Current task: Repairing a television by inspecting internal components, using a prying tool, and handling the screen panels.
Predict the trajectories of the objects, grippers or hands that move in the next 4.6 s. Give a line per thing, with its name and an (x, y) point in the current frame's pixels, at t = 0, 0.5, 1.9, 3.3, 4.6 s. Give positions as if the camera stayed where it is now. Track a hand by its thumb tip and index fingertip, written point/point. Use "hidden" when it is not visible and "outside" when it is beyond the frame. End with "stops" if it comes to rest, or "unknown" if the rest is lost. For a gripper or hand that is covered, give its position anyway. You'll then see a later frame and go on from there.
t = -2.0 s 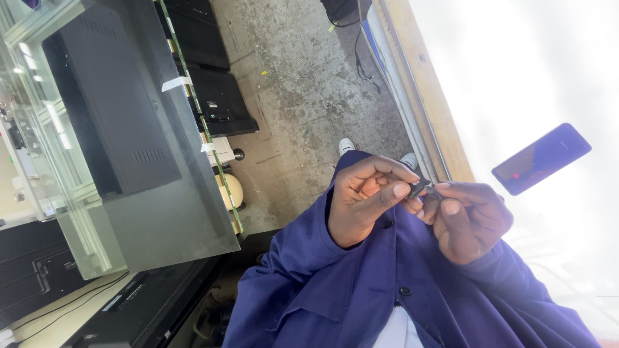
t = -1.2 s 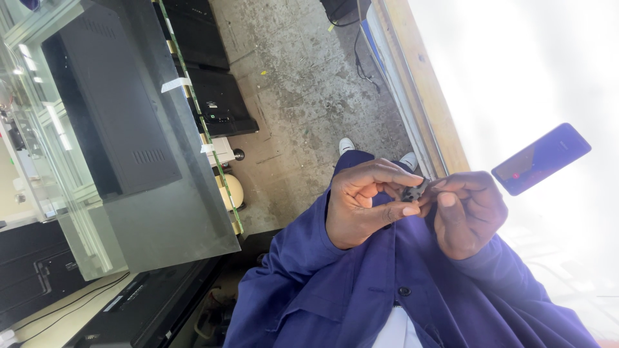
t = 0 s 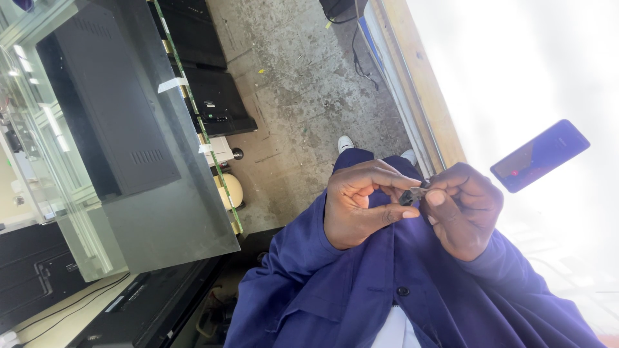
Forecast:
right hand: (431, 188)/(429, 194) (431, 189)/(426, 194) (429, 195)/(423, 205) stops

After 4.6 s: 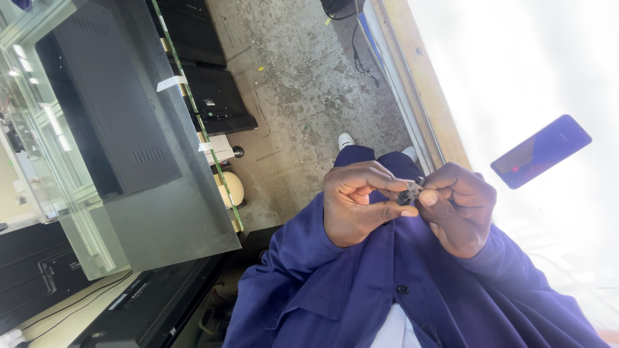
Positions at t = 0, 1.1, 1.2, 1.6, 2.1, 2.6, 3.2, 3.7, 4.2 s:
small black plastic component: (405, 197) (406, 199) (406, 199) (406, 198) (407, 198) (407, 195) (408, 188) (411, 185) (400, 172)
thin metal prying blade: (415, 189) (415, 194) (414, 194) (414, 192) (414, 193) (414, 190) (430, 184) (445, 179) hidden
left hand: (416, 208)/(405, 187) (416, 212)/(406, 189) (415, 213)/(405, 190) (416, 212)/(406, 189) (417, 213)/(407, 188) (415, 210)/(405, 186) (412, 206)/(406, 179) (415, 197)/(412, 176) (397, 170)/(405, 173)
right hand: (424, 191)/(421, 201) (426, 193)/(421, 205) (426, 194)/(424, 204) (425, 193)/(424, 203) (424, 195)/(422, 203) (424, 192)/(422, 200) (440, 190)/(430, 188) (453, 183)/(442, 186) (473, 169)/(466, 174)

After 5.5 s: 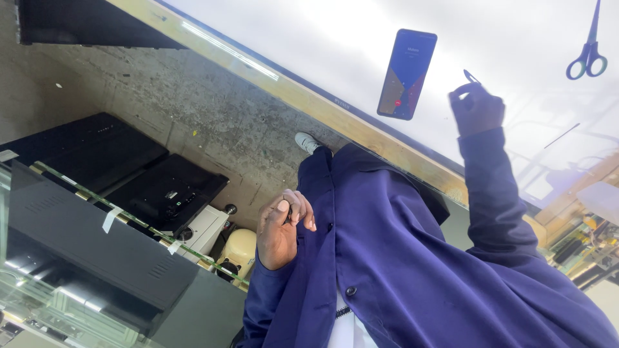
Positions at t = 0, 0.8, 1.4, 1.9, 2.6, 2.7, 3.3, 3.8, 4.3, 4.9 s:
small black plastic component: (288, 210) hidden hidden (109, 268) (86, 313) (82, 315) (90, 322) (96, 329) (105, 324) (130, 319)
left hand: (286, 201)/(294, 224) (277, 207)/(292, 226) (214, 211)/(230, 222) (104, 271)/(108, 259) (60, 341)/(72, 323) (55, 344)/(68, 324) (69, 345)/(74, 332) outside/(79, 337) (83, 345)/(88, 334) (141, 315)/(155, 298)
right hand: (457, 94)/(455, 95) (398, 101)/(422, 111) (302, 72)/(327, 74) (189, 206)/(199, 196) (101, 304)/(109, 287) (97, 304)/(104, 292) (105, 310)/(105, 296) (109, 320)/(113, 305) (119, 316)/(123, 298) (102, 327)/(103, 324)

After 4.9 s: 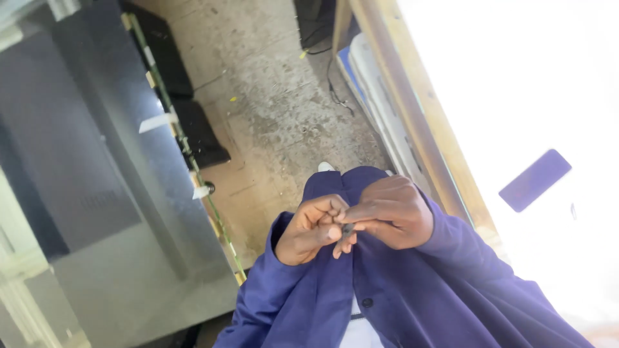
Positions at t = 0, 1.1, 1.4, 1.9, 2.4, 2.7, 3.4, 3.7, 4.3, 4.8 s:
small black plastic component: (346, 230) (539, 221) (541, 222) (531, 220) (514, 213) (493, 200) (492, 226) (494, 228) (491, 222) (522, 255)
thin metal prying blade: (574, 211) (584, 208) (586, 208) (582, 209) (575, 209) (596, 188) (524, 246) (536, 244) (557, 250) (602, 264)
left hand: (339, 233)/(345, 225) (546, 225)/(532, 218) (550, 227)/(532, 217) (536, 224)/(524, 215) (519, 218)/(507, 207) (495, 205)/(489, 193) (487, 226)/(491, 213) (487, 226)/(494, 212) (494, 231)/(489, 206) (520, 262)/(508, 256)
right hand: (357, 220)/(338, 218) (566, 213)/(570, 216) (568, 215)/(573, 216) (566, 214)/(571, 216) (569, 214)/(568, 216) (590, 198)/(587, 197) (500, 234)/(497, 230) (505, 237)/(505, 226) (535, 246)/(508, 213) (552, 250)/(533, 253)

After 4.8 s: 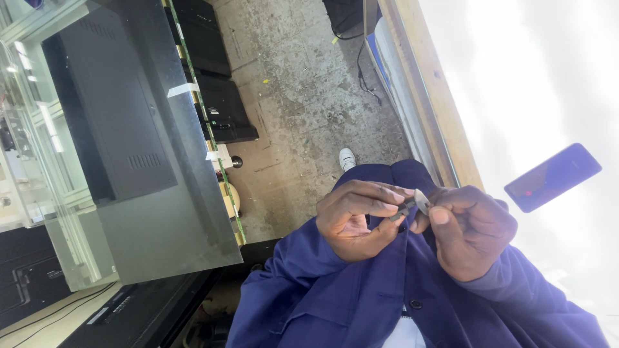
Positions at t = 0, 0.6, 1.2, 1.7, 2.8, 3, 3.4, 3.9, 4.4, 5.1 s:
thin metal prying blade: (422, 201) (419, 203) (419, 203) (417, 206) (415, 209) (415, 210) (427, 210) (431, 208) (435, 206) (433, 202)
left hand: (400, 215)/(391, 209) (408, 227)/(391, 224) (402, 224)/(395, 225) (406, 226)/(393, 231) (414, 215)/(402, 224) (410, 211)/(402, 221) (404, 220)/(393, 219) (410, 220)/(393, 210) (417, 228)/(396, 208) (420, 230)/(400, 212)
right hand: (438, 208)/(431, 216) (425, 214)/(426, 222) (421, 213)/(419, 219) (408, 212)/(411, 227) (418, 216)/(422, 231) (415, 217)/(419, 232) (433, 219)/(430, 229) (437, 217)/(435, 228) (443, 213)/(440, 225) (438, 209)/(440, 216)

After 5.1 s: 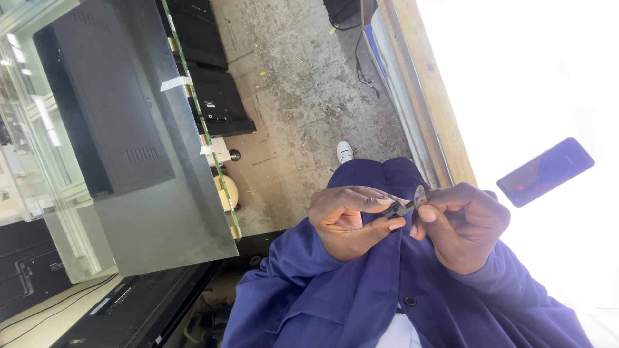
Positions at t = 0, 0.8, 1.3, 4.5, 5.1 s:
small black plastic component: (398, 210) (393, 203) (395, 205) (241, 38) outside
smartphone: (545, 172) (545, 172) (545, 172) (507, 139) (458, 49)
left hand: (405, 225)/(385, 207) (395, 215)/(378, 201) (400, 217)/(384, 202) (238, 38)/(239, 37) outside
right hand: (424, 204)/(427, 211) (420, 211)/(426, 214) (417, 211)/(420, 214) (518, 150)/(519, 158) (436, 22)/(454, 75)

